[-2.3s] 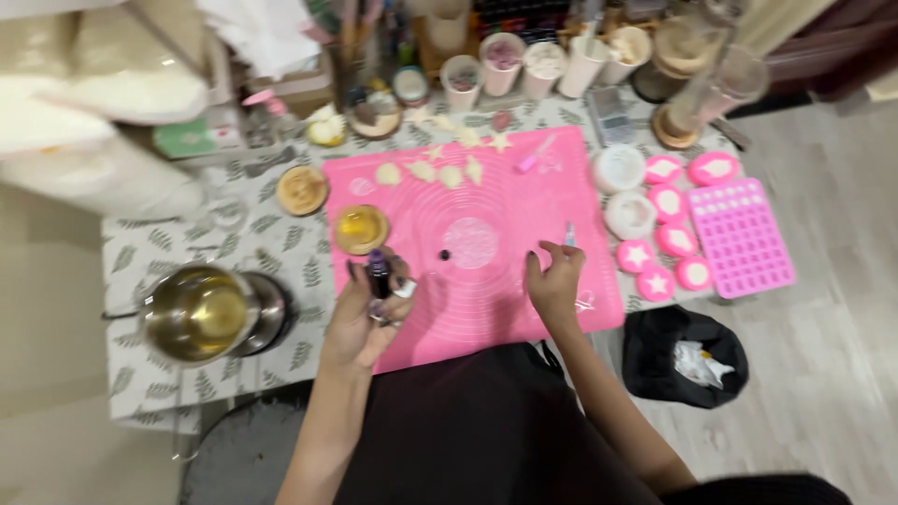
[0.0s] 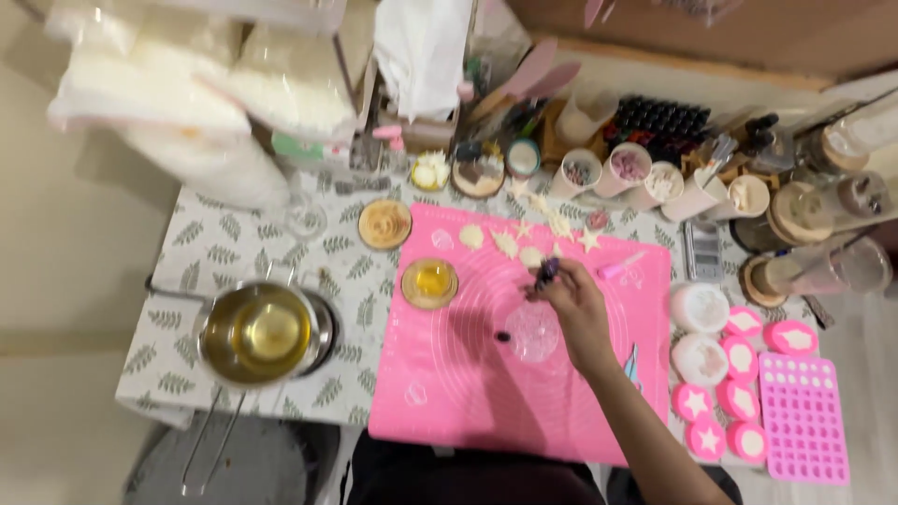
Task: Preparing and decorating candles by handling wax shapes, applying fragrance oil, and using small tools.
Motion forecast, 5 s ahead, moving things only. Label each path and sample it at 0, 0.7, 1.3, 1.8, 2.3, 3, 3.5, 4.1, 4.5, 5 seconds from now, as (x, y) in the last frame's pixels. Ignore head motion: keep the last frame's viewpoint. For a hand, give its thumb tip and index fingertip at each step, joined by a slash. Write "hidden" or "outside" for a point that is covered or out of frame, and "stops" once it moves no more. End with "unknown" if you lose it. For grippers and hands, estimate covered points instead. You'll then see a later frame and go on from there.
small dark purple dropper bottle: (546, 274) (575, 257) (569, 296) (546, 332) (547, 322) (528, 325) (528, 294) (514, 279) (495, 249) (467, 244)
right hand: (549, 282)/(546, 263) (574, 272)/(572, 250) (567, 310)/(566, 289) (542, 349)/(542, 326) (547, 336)/(548, 311) (533, 339)/(530, 324) (540, 307)/(528, 296) (530, 285)/(521, 289) (512, 249)/(506, 254) (475, 245)/(471, 244)

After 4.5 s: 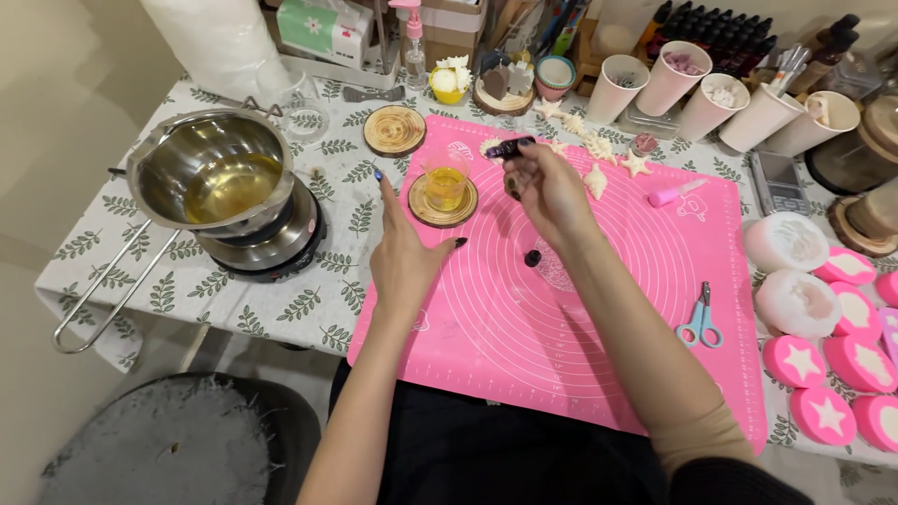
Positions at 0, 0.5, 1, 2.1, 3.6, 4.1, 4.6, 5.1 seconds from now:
small dark purple dropper bottle: (508, 149) (475, 138) (472, 139) (470, 142) stops
left hand: (459, 243)/(376, 180) (448, 237)/(376, 183) (448, 237)/(378, 186) (444, 237)/(375, 186) stops
right hand: (528, 148)/(520, 155) (484, 136)/(479, 140) (480, 138)/(477, 138) (475, 140)/(476, 140) (474, 144)/(474, 143) stops

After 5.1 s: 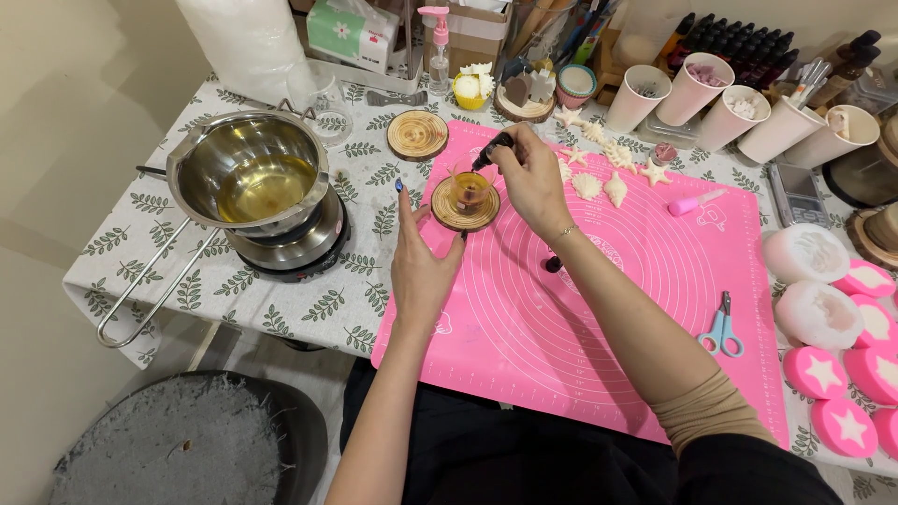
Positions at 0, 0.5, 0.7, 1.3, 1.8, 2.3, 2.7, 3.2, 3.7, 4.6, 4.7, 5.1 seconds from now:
small dark purple dropper bottle: (491, 149) (517, 150) (572, 185) (611, 287) (617, 305) (614, 274) (660, 209) outside (695, 16) hidden hidden hidden
small black bottle cap: (551, 264) (551, 264) (551, 264) (579, 262) (616, 287) (606, 257) (663, 189) outside hidden hidden hidden hidden
white paper tissue: hidden hidden hidden (535, 324) (562, 303) (557, 275) (569, 231) (580, 189) (580, 193) (585, 195) (589, 189) (612, 281)
left hand: (460, 239)/(398, 187) (480, 263)/(457, 237) (542, 284)/(532, 250) (566, 266)/(570, 265) (618, 308)/(624, 272) (602, 269)/(600, 243) (650, 191)/(648, 160) (606, 171)/(601, 142) (606, 181)/(597, 148) (609, 184)/(599, 147) (613, 180)/(601, 143) (601, 271)/(604, 278)
right hand: (497, 150)/(497, 150) (537, 157)/(529, 148) (580, 199)/(579, 185) (613, 303)/(607, 279) (609, 323)/(603, 299) (613, 287)/(607, 263) (676, 226)/(661, 196) outside (696, 19)/(699, 17) (739, 2)/(730, 3) (744, 4)/outside (665, 151)/(652, 130)

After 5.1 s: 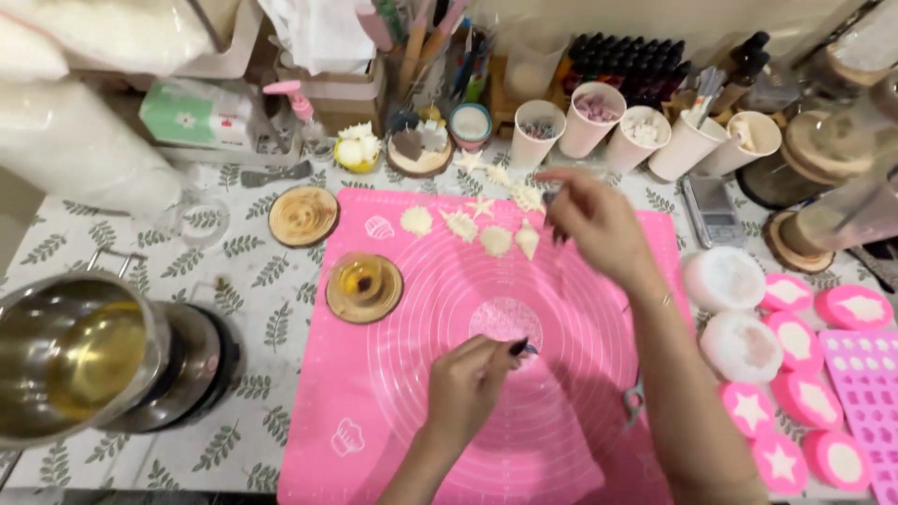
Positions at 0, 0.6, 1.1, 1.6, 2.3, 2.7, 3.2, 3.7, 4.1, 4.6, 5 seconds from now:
light blue scissors: (633, 400) (633, 400) (633, 400) (633, 400) (633, 400) (633, 400) (642, 386) (617, 203) outside outside outside
white paper tissue: (525, 351) (410, 430) (480, 455) (531, 428) (643, 378) (569, 356) (491, 359) (479, 310) (462, 116) outside outside
left hand: (511, 343)/(518, 347) (371, 404)/(311, 358) (499, 456)/(450, 461) (540, 446)/(462, 373) (619, 376)/(624, 349) (541, 358)/(549, 336) (463, 367)/(469, 341) (448, 315)/(456, 297) (424, 147)/(429, 122) outside outside
right hand: (557, 201)/(542, 178) (427, 432)/(413, 400) (480, 456)/(463, 441) (544, 427)/(530, 417) (654, 384)/(648, 362) (646, 391)/(664, 366) (618, 412)/(650, 401) (658, 196)/(643, 187) outside outside outside

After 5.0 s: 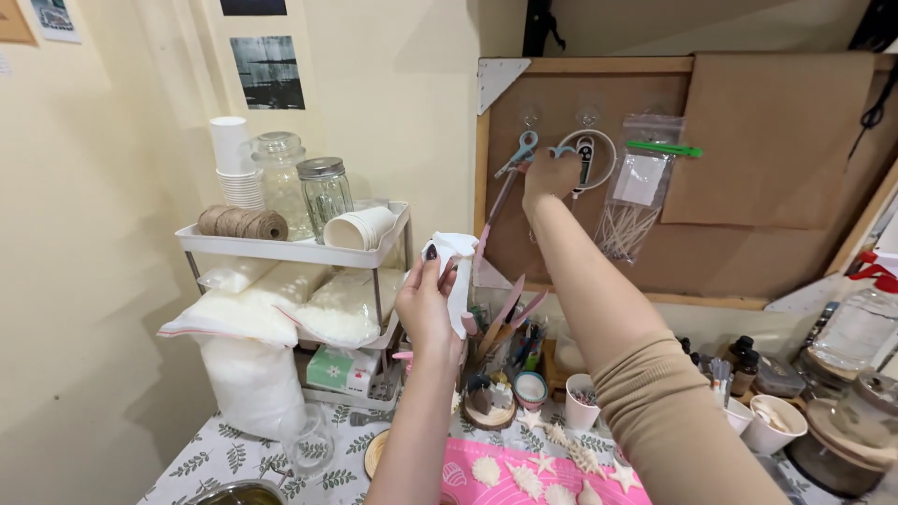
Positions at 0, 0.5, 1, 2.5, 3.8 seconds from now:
white paper tissue: (453, 269) (458, 257) outside outside outside
left hand: (433, 259)/(435, 250) (433, 273)/(438, 257) outside/(600, 503) outside outside
right hand: (542, 146)/(542, 152) (560, 200)/(564, 197) outside/(632, 502) outside outside

